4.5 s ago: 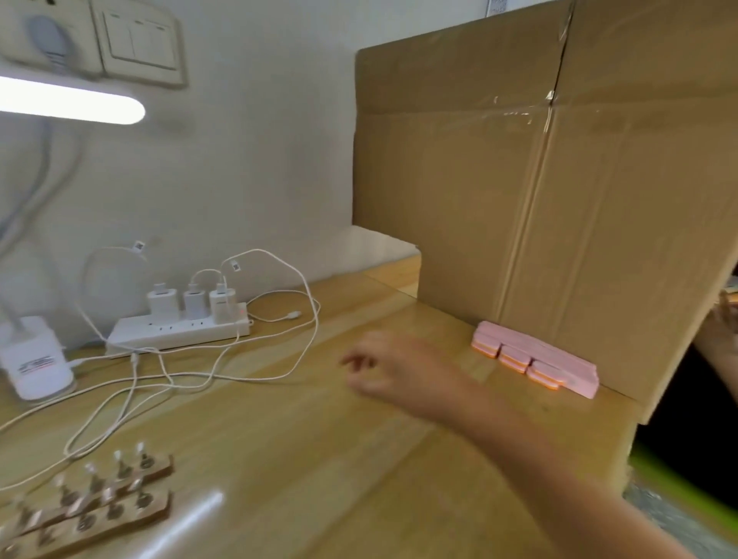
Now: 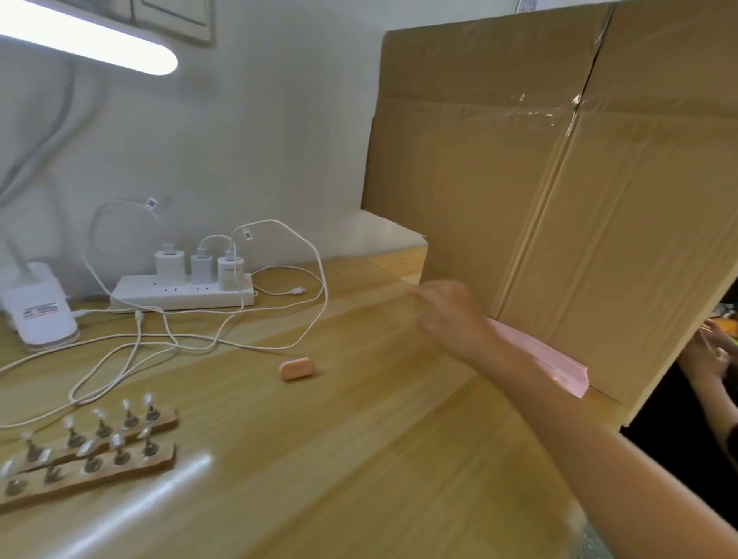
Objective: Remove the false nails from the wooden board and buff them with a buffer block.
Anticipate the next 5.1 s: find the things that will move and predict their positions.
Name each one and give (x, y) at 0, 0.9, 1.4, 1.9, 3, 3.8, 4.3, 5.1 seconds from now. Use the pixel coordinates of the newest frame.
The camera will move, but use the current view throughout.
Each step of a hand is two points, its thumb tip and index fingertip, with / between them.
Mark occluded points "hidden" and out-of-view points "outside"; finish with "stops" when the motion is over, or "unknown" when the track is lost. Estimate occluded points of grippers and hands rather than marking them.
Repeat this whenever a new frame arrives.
wooden board with false nail stands: (90, 474) (90, 474) (90, 474) (90, 474) outside outside outside outside
orange and pink buffer block: hidden (361, 326) (156, 417) (139, 392) (123, 485) (40, 491) (54, 467) (80, 518)
clear false nail on metal stand: (13, 479) (13, 479) (13, 479) (12, 474) (48, 532) outside (10, 535) (18, 544)

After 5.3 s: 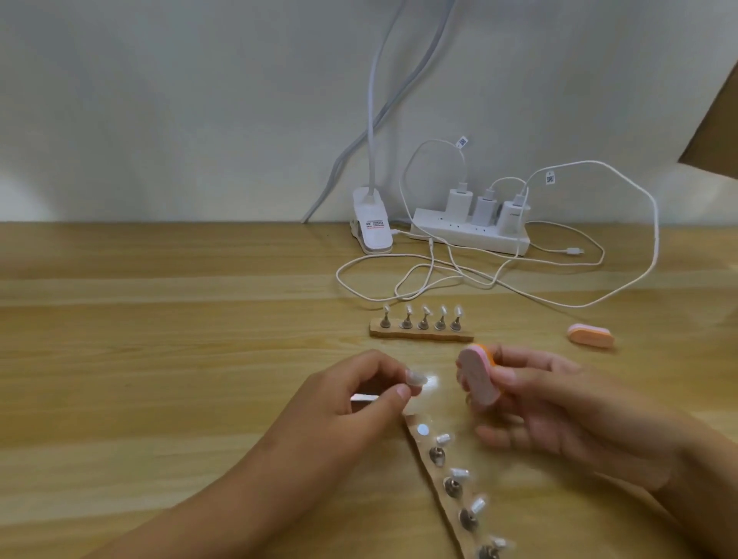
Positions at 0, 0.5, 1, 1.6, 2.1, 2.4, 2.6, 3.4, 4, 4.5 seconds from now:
orange and pink buffer block: (479, 373) (461, 334) (449, 344) (455, 348) (442, 373) (444, 367) (462, 350) (494, 379) stops
peach-orange buffer block: (590, 337) (590, 337) (590, 337) (590, 337) (590, 337) (590, 337) (590, 337) (624, 339) (653, 341) outside
clear false nail on metal stand: (416, 378) (427, 360) (427, 367) (427, 364) (424, 383) (430, 378) (436, 376) (433, 368) (420, 369) (430, 365)
left hand: (415, 386)/(426, 383) (435, 373)/(433, 368) (429, 382)/(431, 378) (427, 374)/(434, 373) (438, 385)/(443, 382) (430, 385)/(440, 384) (429, 385)/(441, 381) (427, 382)/(435, 378) (415, 378)/(399, 358) (432, 384)/(423, 370)
right hand: (505, 385)/(453, 364) (461, 351)/(448, 319) (458, 360)/(434, 329) (461, 362)/(443, 337) (450, 378)/(431, 351) (453, 376)/(434, 349) (464, 362)/(451, 339) (513, 375)/(493, 316) (624, 338)/(622, 332) (691, 263)/(675, 250)

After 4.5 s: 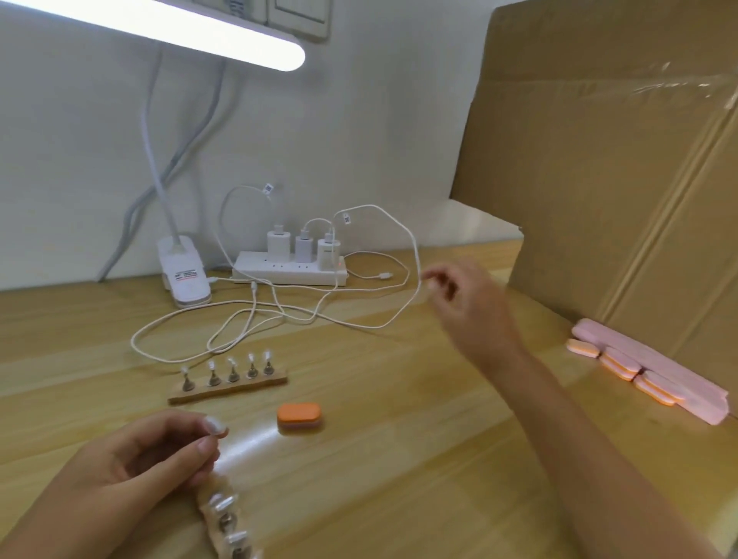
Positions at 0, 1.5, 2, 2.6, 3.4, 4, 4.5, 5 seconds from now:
orange and pink buffer block: (299, 416) (239, 400) (235, 405) (242, 400) (221, 410) (224, 418) (236, 398) (250, 394)
clear false nail on metal stand: (214, 426) (201, 431) (198, 429) (200, 429) (207, 429) (200, 425) (204, 426) (201, 437)
left hand: (208, 449)/(215, 432) (202, 446)/(206, 441) (202, 445)/(205, 440) (202, 448)/(206, 441) (207, 447)/(214, 438) (206, 440)/(205, 443) (200, 444)/(209, 441) (190, 455)/(213, 445)
right hand: (431, 283)/(422, 274) (233, 418)/(227, 390) (229, 439)/(219, 390) (249, 399)/(221, 371) (224, 433)/(237, 402) (218, 440)/(207, 403) (236, 417)/(219, 390) (250, 409)/(235, 384)

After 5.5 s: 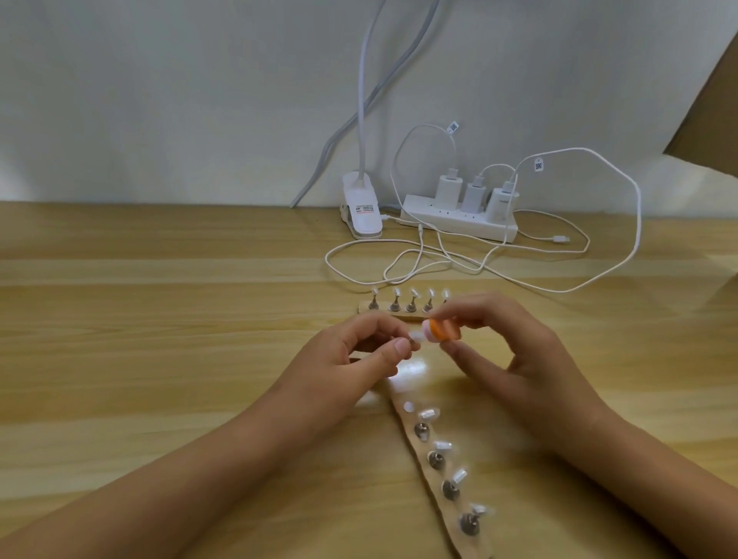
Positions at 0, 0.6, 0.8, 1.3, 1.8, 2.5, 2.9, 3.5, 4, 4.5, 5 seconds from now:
orange and pink buffer block: (441, 330) (446, 330) (436, 336) (429, 339) (424, 343) (437, 331) (440, 331) (443, 331) (447, 317) (432, 346) (454, 316)
left hand: (412, 343)/(422, 347) (411, 349)/(420, 364) (412, 349)/(422, 366) (408, 344)/(422, 368) (409, 347)/(419, 376) (411, 343)/(425, 362) (407, 347)/(421, 365) (412, 350)/(426, 369) (413, 353)/(427, 372) (414, 351)/(427, 371) (408, 346)/(424, 360)
right hand: (442, 342)/(434, 319) (449, 340)/(437, 320) (444, 345)/(429, 325) (438, 347)/(425, 327) (433, 345)/(417, 324) (439, 339)/(430, 314) (438, 342)/(434, 317) (450, 336)/(430, 318) (452, 327)/(435, 303) (444, 346)/(423, 330) (454, 332)/(442, 306)

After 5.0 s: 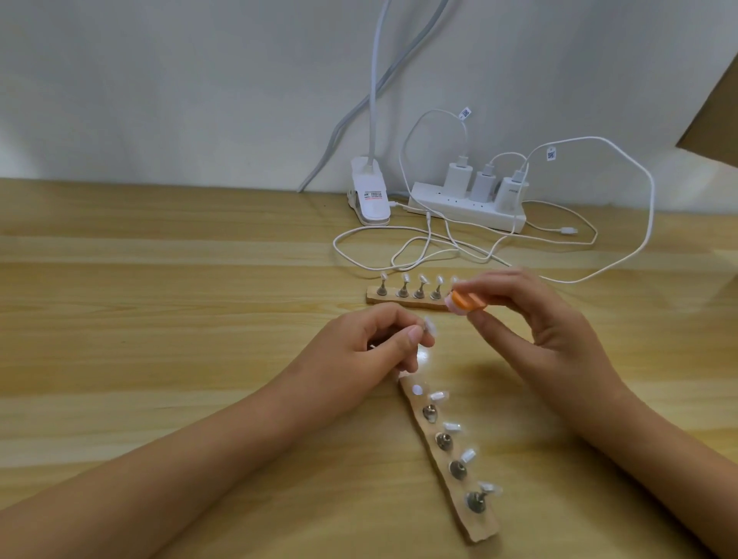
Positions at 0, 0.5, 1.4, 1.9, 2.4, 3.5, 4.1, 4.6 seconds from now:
orange and pink buffer block: (465, 302) (454, 314) (456, 304) (450, 318) (458, 311) (444, 338) (430, 338) (445, 325)
left hand: (418, 330)/(434, 344) (427, 336)/(445, 351) (431, 333)/(435, 326) (431, 339)/(428, 340) (425, 332)/(423, 331) (431, 333)/(433, 338) (419, 327)/(432, 340) (423, 329)/(433, 349)
right hand: (464, 317)/(454, 291) (455, 328)/(446, 303) (461, 319)/(456, 276) (450, 330)/(445, 306) (458, 323)/(463, 287) (439, 348)/(442, 312) (443, 337)/(426, 316) (455, 328)/(438, 306)

